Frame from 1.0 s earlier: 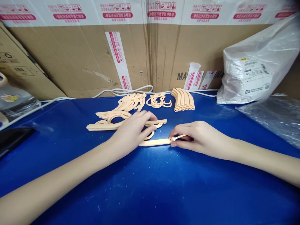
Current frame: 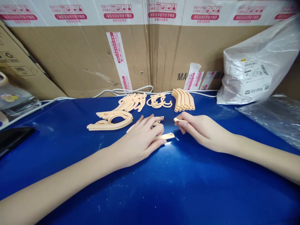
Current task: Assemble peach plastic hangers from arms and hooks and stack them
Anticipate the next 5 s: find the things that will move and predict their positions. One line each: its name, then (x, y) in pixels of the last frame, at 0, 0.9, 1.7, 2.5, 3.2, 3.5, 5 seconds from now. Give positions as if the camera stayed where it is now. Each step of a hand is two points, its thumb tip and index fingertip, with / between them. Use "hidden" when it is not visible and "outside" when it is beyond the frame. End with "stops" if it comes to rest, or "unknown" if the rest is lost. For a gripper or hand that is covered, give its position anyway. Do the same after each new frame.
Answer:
peach folding hanger body: (162, 136) (163, 130) (167, 132) (169, 135) (170, 138) (170, 138) (157, 150)
peach plastic hook: (179, 121) (182, 125) (179, 130) hidden hidden hidden hidden
left hand: (166, 140)/(160, 141) (167, 133)/(163, 133) (167, 137)/(169, 136) (168, 140)/(166, 144) (169, 142)/(173, 144) (170, 143)/(174, 143) (154, 123)/(157, 118)
right hand: (179, 123)/(178, 128) (174, 131)/(179, 136) (175, 136)/(180, 136) (177, 138)/(182, 136) (175, 144)/(183, 136) (175, 143)/(183, 136) (176, 149)/(172, 156)

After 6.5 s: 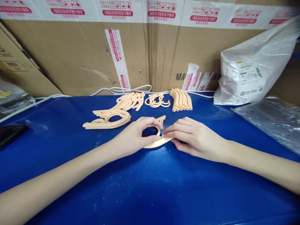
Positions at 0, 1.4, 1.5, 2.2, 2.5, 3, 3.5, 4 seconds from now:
peach folding hanger body: (157, 141) (169, 141) (172, 141) (174, 142) (164, 134) (159, 128) (157, 129) (158, 131)
peach plastic hook: (152, 127) (169, 129) (171, 130) (172, 132) (164, 126) (160, 120) (158, 120) (159, 122)
left hand: (159, 136)/(163, 130) (156, 131)/(164, 127) (157, 132)/(164, 127) (163, 154)/(168, 118) (164, 152)/(156, 117) (163, 145)/(152, 117) (163, 149)/(154, 114) (164, 148)/(156, 115)
right hand: (173, 142)/(164, 140) (176, 124)/(176, 124) (176, 123)/(175, 123) (176, 122)/(170, 120) (172, 123)/(170, 119) (174, 121)/(169, 116) (173, 122)/(167, 115) (172, 126)/(169, 117)

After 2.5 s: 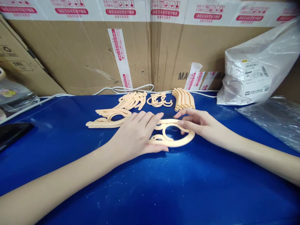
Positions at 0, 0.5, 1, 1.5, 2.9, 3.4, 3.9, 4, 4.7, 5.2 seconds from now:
peach folding hanger body: (169, 133) (163, 127) (162, 128) (163, 130) (163, 130) (154, 119) (110, 111) (111, 111) (117, 114) (117, 115)
peach plastic hook: (169, 126) (164, 119) (162, 119) (164, 121) (163, 121) (156, 109) hidden hidden hidden hidden
left hand: (170, 151)/(161, 116) (168, 144)/(157, 116) (168, 148)/(159, 112) (169, 147)/(160, 114) (168, 147)/(163, 113) (160, 131)/(161, 103) (109, 116)/(111, 98) (109, 117)/(111, 100) (117, 121)/(119, 105) (118, 122)/(118, 105)
right hand: (177, 122)/(175, 119) (179, 120)/(173, 115) (178, 121)/(172, 114) (178, 125)/(174, 116) (176, 127)/(175, 118) (176, 116)/(170, 113) (181, 133)/(170, 130) (183, 133)/(172, 128) (187, 135)/(174, 128) (186, 135)/(174, 128)

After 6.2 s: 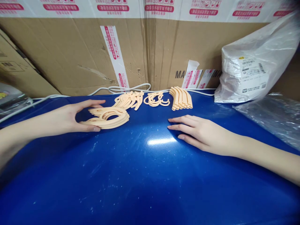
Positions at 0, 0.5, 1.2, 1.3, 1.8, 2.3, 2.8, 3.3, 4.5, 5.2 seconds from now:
left hand: (102, 126)/(104, 102) (101, 126)/(104, 101) (102, 127)/(104, 101) (101, 125)/(104, 101) (101, 126)/(104, 102) (101, 125)/(104, 101) (102, 125)/(104, 101) (97, 100)/(97, 78) (156, 136)/(149, 135) (154, 132)/(149, 132)
right hand: (181, 137)/(168, 129) (180, 137)/(168, 130) (179, 137)/(168, 130) (180, 137)/(167, 130) (180, 137)/(167, 130) (180, 137)/(167, 130) (179, 137)/(167, 130) (179, 137)/(166, 130) (180, 86)/(186, 83) (179, 88)/(185, 84)

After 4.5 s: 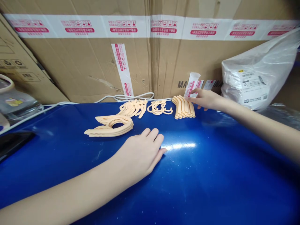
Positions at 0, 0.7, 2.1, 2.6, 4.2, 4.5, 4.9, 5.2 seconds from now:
pair of long peach hanger arms: (189, 105) (188, 106) (181, 105) (177, 143) (174, 152) stops
peach plastic hook: (154, 109) (154, 109) (154, 109) (154, 109) (154, 109) (151, 111) (151, 107) (153, 115)
left hand: (163, 149)/(156, 148) (160, 144)/(156, 144) (159, 145)/(157, 136) (161, 144)/(157, 142) (160, 155)/(157, 154) (158, 156)/(155, 155) stops
right hand: (184, 99)/(189, 96) (183, 100)/(188, 97) (174, 103)/(172, 95) (171, 146)/(174, 143) (153, 108)/(160, 107) (149, 110)/(151, 109) (152, 107)/(154, 107) (156, 121)/(158, 121)

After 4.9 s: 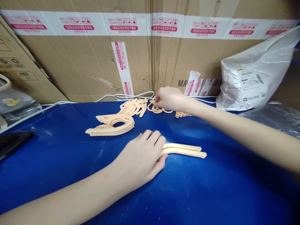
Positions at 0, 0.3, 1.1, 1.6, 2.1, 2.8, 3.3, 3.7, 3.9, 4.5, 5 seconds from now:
peach plastic hook: (154, 104) (157, 113) (153, 130) (155, 136) stops
small notched peach hanger arm: hidden hidden hidden hidden (132, 107) (132, 107) (132, 107) (139, 99) (177, 115) (185, 124) (186, 126)
left hand: (163, 153)/(160, 151) (164, 152)/(161, 150) (166, 151)/(158, 151) (165, 150)/(159, 153) (168, 152)/(163, 152) (139, 104)/(129, 106) (134, 109)/(127, 114) (137, 105)/(133, 109) (167, 119)/(162, 123) (143, 106)/(133, 107) (137, 110)/(128, 112)
right hand: (156, 105)/(157, 105) (161, 118)/(162, 119) (161, 138)/(161, 140) (179, 136)/(180, 136) (185, 134)/(182, 134) (187, 132)/(184, 132) (188, 133)/(184, 133) (188, 131)/(184, 127) (193, 122)/(190, 105) (194, 122)/(194, 124) (194, 126)/(194, 124)

